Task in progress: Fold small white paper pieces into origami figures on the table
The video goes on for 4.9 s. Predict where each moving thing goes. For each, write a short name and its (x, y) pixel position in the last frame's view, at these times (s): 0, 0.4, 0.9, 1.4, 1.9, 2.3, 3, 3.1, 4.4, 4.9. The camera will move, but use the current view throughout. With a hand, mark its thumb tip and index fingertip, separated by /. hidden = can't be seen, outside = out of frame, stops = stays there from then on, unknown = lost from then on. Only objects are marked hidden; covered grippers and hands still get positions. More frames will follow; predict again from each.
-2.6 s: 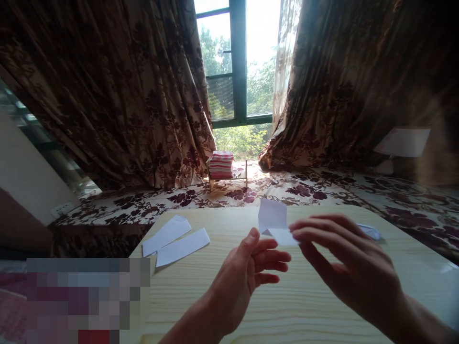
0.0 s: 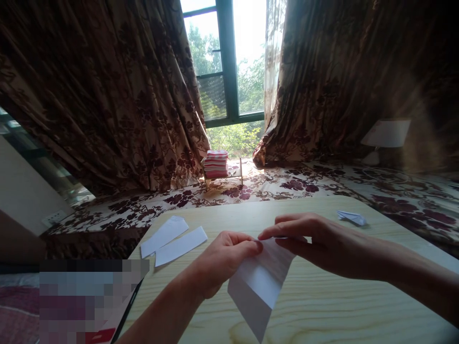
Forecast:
white paper slip with printed markings: (263, 281) (263, 285) (266, 277) (269, 267) (267, 265) (269, 263) (281, 232) (279, 231) stops
left hand: (269, 245)/(272, 261) (269, 244)/(273, 255) (270, 248)/(276, 250) (273, 243)/(281, 244) (272, 240)/(281, 241) (267, 231)/(275, 245) (278, 231)/(282, 226) (275, 228)/(279, 224) (270, 228)/(274, 229) (272, 226)/(276, 229)
right hand: (281, 239)/(257, 242) (283, 243)/(256, 248) (288, 239)/(264, 244) (290, 242)/(266, 244) (291, 243)/(269, 246) (293, 242)/(269, 247) (276, 212)/(274, 194) (281, 209)/(283, 192) unknown

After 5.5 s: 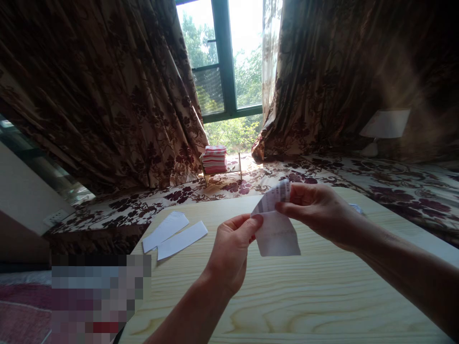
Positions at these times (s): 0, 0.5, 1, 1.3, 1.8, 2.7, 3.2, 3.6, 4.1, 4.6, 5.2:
white paper slip with printed markings: (276, 221) (273, 224) (267, 269) (269, 270) (268, 272) (268, 275) (269, 275) (269, 275) (269, 276) (272, 274) (275, 272)
left hand: (267, 216)/(271, 217) (267, 217)/(274, 219) (264, 256)/(268, 265) (257, 260)/(263, 259) (260, 269)/(265, 263) (260, 271)/(266, 264) (261, 270)/(267, 261) stops

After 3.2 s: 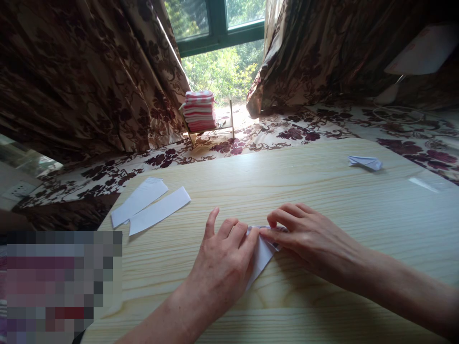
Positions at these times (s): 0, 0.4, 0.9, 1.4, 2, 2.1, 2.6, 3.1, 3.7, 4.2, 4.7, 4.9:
white paper slip with printed markings: (263, 251) (262, 251) (262, 251) (266, 249) (270, 245) (270, 249) (249, 255) (275, 196) (270, 209) (264, 226) (264, 219) (263, 214)
left hand: (252, 246)/(260, 233) (254, 248)/(260, 232) (254, 248)/(259, 229) (254, 250)/(258, 229) (251, 247)/(259, 229) (251, 246)/(260, 234) (254, 225)/(262, 225) (251, 179)/(255, 191) (253, 196)/(257, 214) (246, 200)/(252, 220) (244, 203)/(249, 218) (251, 196)/(261, 201)
right hand: (271, 239)/(266, 241) (272, 241)/(265, 241) (275, 253)/(267, 246) (297, 242)/(272, 237) (321, 243)/(299, 233) (328, 233)/(304, 227) (281, 240)/(284, 240) (270, 166)/(257, 180) (259, 188)/(251, 192) (257, 198)/(242, 201) (262, 198)/(244, 203) (252, 197)/(243, 197)

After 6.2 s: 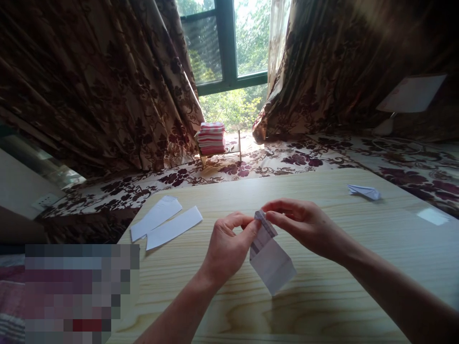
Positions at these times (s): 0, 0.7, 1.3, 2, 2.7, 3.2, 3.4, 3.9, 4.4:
white paper slip with printed markings: (270, 255) (273, 267) (272, 265) (271, 262) (267, 257) (267, 258) (267, 258) (268, 258) (266, 252)
left hand: (260, 220)/(267, 227) (261, 225)/(265, 233) (263, 225)/(268, 230) (263, 225)/(267, 231) (261, 224)/(266, 233) (262, 229)/(269, 236) (263, 227)/(268, 234) (262, 229)/(270, 237) (264, 228)/(266, 243)
right hand: (264, 217)/(262, 223) (267, 224)/(267, 232) (269, 224)/(268, 233) (267, 226)/(268, 235) (267, 225)/(268, 235) (266, 226)/(275, 238) (267, 228)/(272, 238) (269, 227)/(276, 240) (269, 227)/(269, 237)

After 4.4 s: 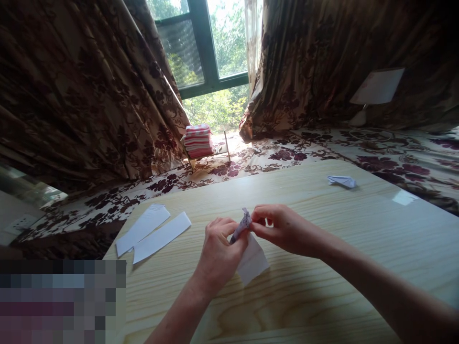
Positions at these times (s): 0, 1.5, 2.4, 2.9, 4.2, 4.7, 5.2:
white paper slip with printed markings: (250, 252) (248, 237) (245, 244) (249, 240) (246, 244) (248, 248) (245, 253)
tiny white paper scrap: (246, 213) hidden (257, 202) (257, 202) hidden hidden hidden
left hand: (247, 228)/(250, 243) (243, 221)/(249, 221) (235, 215)/(237, 220) (235, 223)/(242, 230) (235, 225)/(233, 241) (233, 223)/(236, 239) (231, 227)/(234, 241)
right hand: (252, 226)/(253, 236) (259, 206)/(262, 215) (238, 223)/(248, 239) (241, 221)/(245, 232) (243, 226)/(234, 232) stops

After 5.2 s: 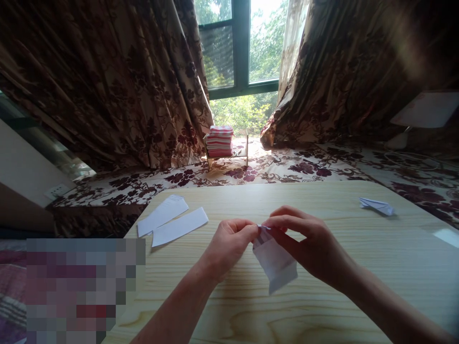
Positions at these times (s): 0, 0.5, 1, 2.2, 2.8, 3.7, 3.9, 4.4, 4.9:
white paper slip with printed markings: (274, 258) (276, 259) (274, 257) (270, 238) (279, 240) (282, 243) (284, 245) (286, 246) (278, 228)
left hand: (260, 229)/(262, 243) (259, 231)/(266, 242) (254, 230)/(257, 245) (261, 233)/(262, 240) (270, 234)/(269, 245) (272, 230)/(272, 245) (273, 233)/(272, 249) (263, 229)/(264, 236) (258, 238)/(256, 237)
right hand: (270, 229)/(261, 232) (268, 231)/(262, 235) (270, 231)/(257, 236) (276, 220)/(268, 223) (278, 222)/(278, 233) (279, 218)/(281, 235) (277, 219)/(280, 234) (276, 223)/(280, 237) (300, 231)/(278, 229)

